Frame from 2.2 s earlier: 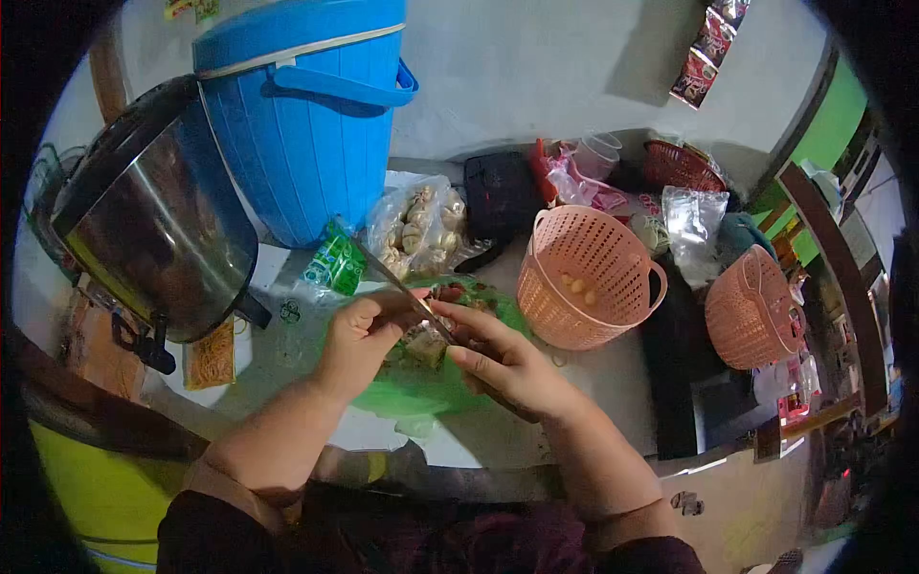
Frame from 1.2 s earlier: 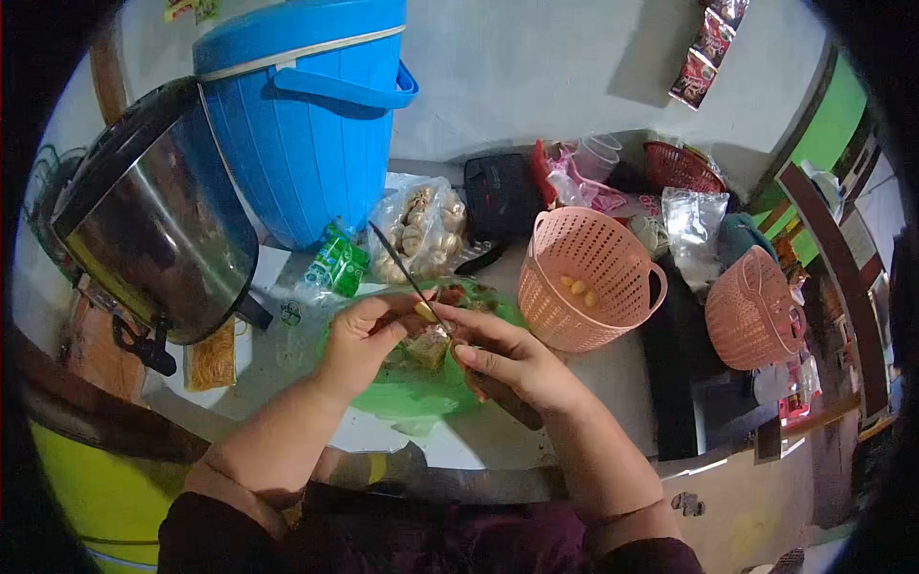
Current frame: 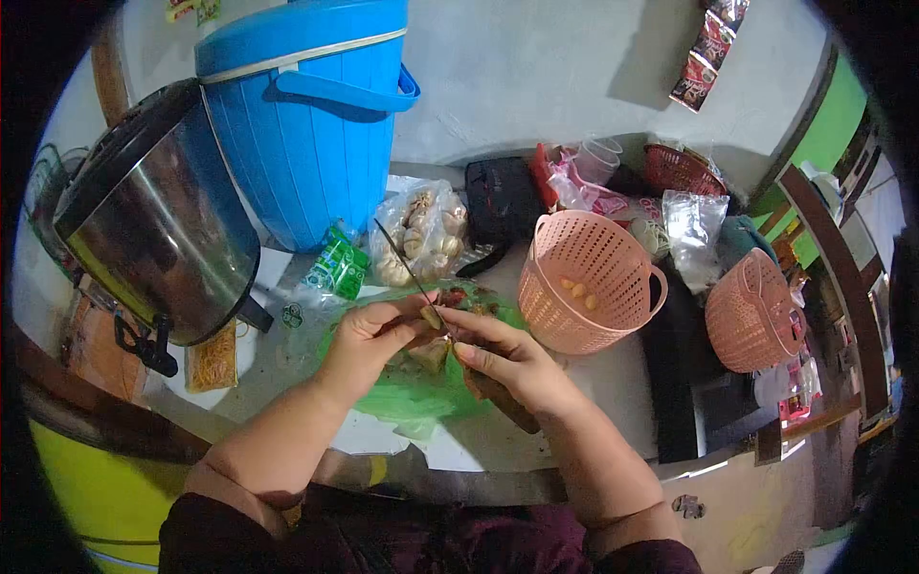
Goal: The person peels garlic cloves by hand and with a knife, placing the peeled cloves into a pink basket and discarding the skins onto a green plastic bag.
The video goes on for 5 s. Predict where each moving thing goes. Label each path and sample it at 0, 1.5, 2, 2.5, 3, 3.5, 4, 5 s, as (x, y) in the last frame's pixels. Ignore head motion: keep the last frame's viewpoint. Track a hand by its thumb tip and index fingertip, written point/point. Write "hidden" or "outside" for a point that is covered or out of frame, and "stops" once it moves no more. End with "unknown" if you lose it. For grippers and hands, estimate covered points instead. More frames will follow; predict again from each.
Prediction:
large dark kitchen knife: (441, 321) (441, 318) (424, 323) (433, 322) (431, 322) (440, 318) (439, 317) (412, 323)
garlic clove: (429, 316) (430, 315) (423, 309) (419, 308) (418, 307) (421, 307) (425, 306) (420, 298)
left hand: (416, 328)/(430, 299) (413, 327)/(413, 304) (405, 331)/(415, 304) (405, 323)/(413, 303) (400, 325)/(410, 304) stops

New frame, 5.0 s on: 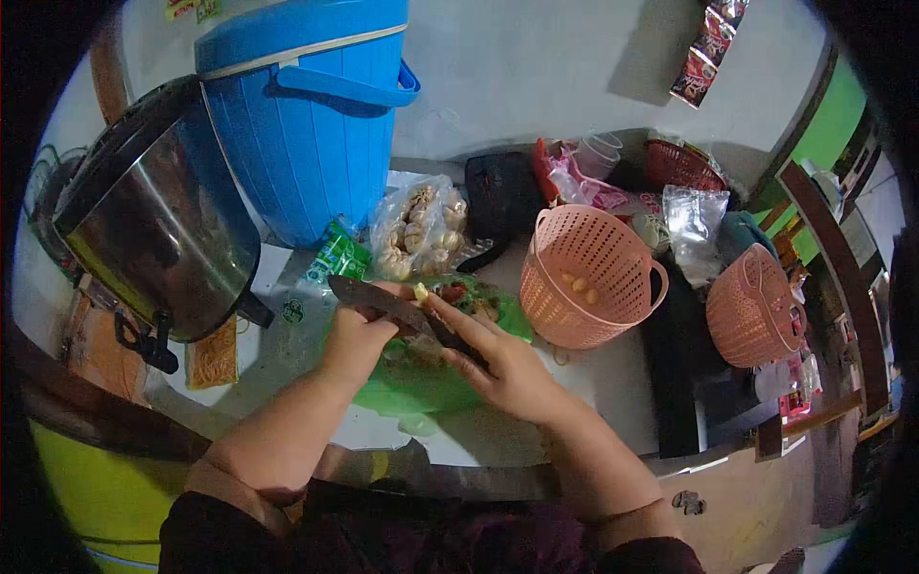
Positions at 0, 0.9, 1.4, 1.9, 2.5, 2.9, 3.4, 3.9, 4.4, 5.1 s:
large dark kitchen knife: (414, 317) (421, 317) (409, 320) (403, 328) (402, 328) (416, 318) (429, 307) (408, 322) stops

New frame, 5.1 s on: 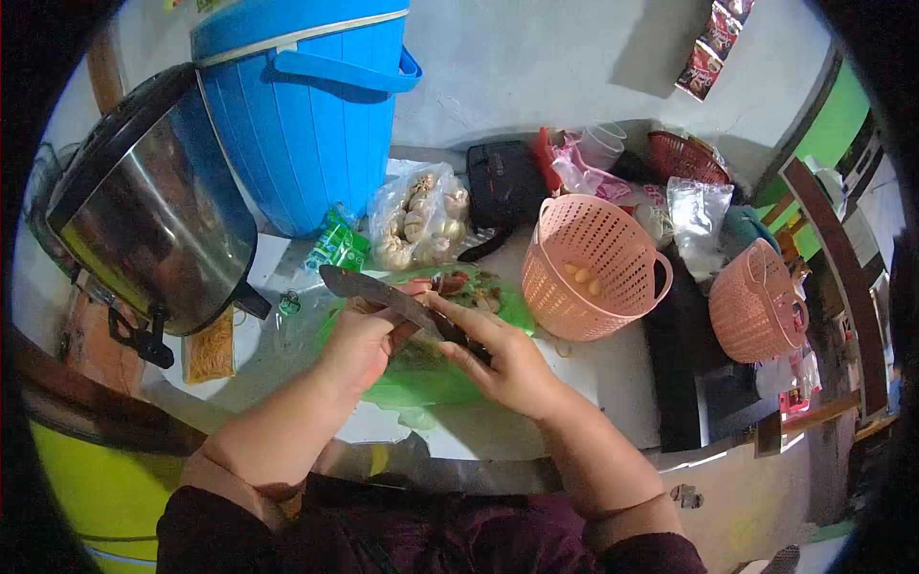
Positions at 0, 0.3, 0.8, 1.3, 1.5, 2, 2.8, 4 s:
large dark kitchen knife: (411, 309) (425, 299) (419, 308) (407, 311) (402, 310) (465, 284) (443, 298) (411, 316)
right hand: (445, 352)/(438, 296) (448, 343)/(444, 287) (447, 354)/(441, 292) (446, 352)/(437, 293) (450, 352)/(436, 297) (473, 314)/(468, 282) (460, 337)/(455, 288) (446, 360)/(434, 298)

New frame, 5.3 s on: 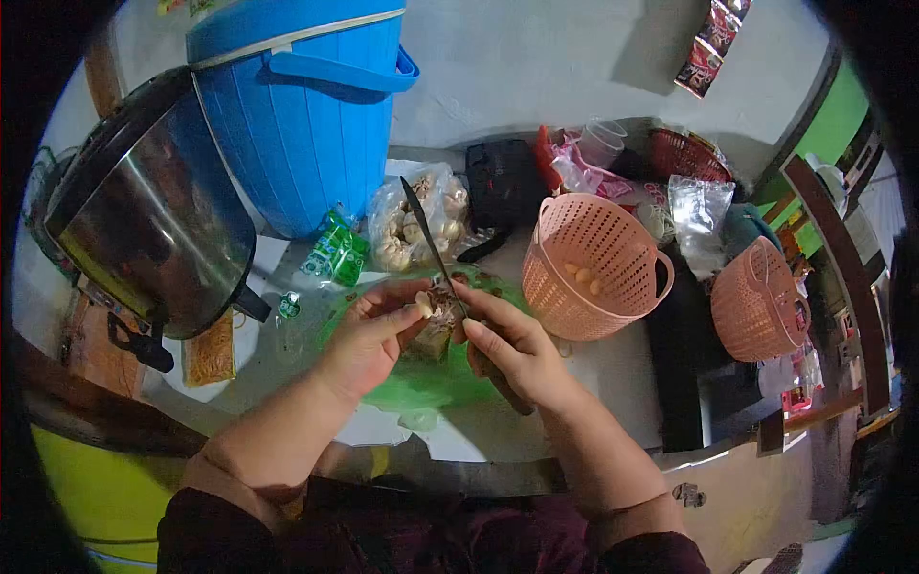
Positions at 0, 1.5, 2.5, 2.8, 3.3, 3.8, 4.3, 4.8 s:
large dark kitchen knife: (452, 294) (419, 315) (429, 306) (424, 306) (443, 303) (463, 293) (447, 299) (430, 302)
left hand: (413, 310)/(420, 284) (411, 322)/(414, 302) (411, 316)/(416, 298) (408, 315)/(417, 300) (415, 313)/(428, 299) (404, 294)/(421, 285) (404, 300)/(418, 286) (409, 311)/(416, 298)
right hand: (467, 332)/(455, 287) (453, 361)/(441, 301) (456, 353)/(443, 297) (453, 349)/(442, 290) (463, 338)/(447, 302) (481, 315)/(456, 310) (467, 330)/(456, 289) (455, 348)/(448, 299)

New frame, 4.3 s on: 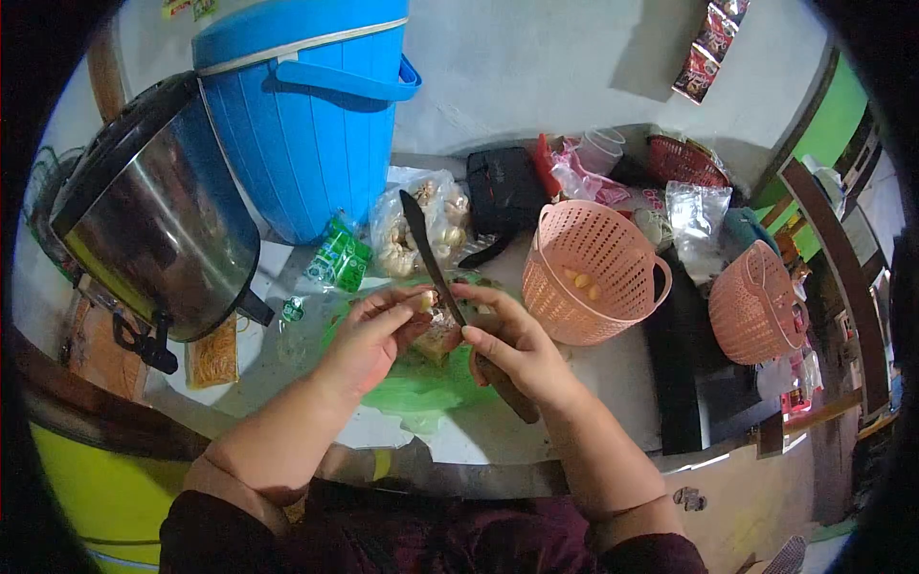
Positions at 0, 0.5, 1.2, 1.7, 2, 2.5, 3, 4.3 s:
large dark kitchen knife: (449, 304) (432, 307) (432, 311) (437, 309) (436, 308) (416, 316) (413, 309) (429, 309)
left hand: (407, 305)/(420, 292) (412, 316)/(419, 303) (409, 314)/(419, 304) (409, 312)/(419, 300) (408, 312)/(414, 294) (416, 319)/(425, 297) (413, 315)/(426, 294) (416, 321)/(415, 310)
right hand: (469, 334)/(458, 294) (456, 351)/(450, 304) (458, 358)/(446, 305) (461, 348)/(449, 308) (459, 351)/(449, 294) stops

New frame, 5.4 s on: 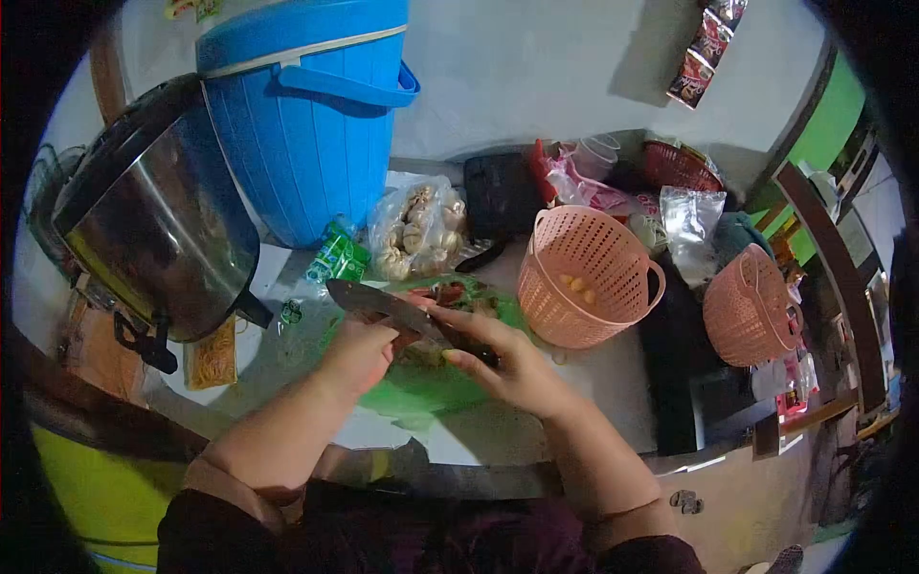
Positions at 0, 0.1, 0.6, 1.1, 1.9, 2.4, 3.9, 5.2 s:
large dark kitchen knife: (412, 319) (414, 316) (459, 305) (452, 305) (427, 311) (436, 312) (449, 305) (463, 300)
right hand: (451, 362)/(438, 309) (453, 358)/(442, 305) (472, 326)/(458, 297) (471, 331)/(459, 299) (452, 355)/(440, 304) (458, 350)/(446, 299) (467, 336)/(446, 305) (481, 323)/(463, 289)

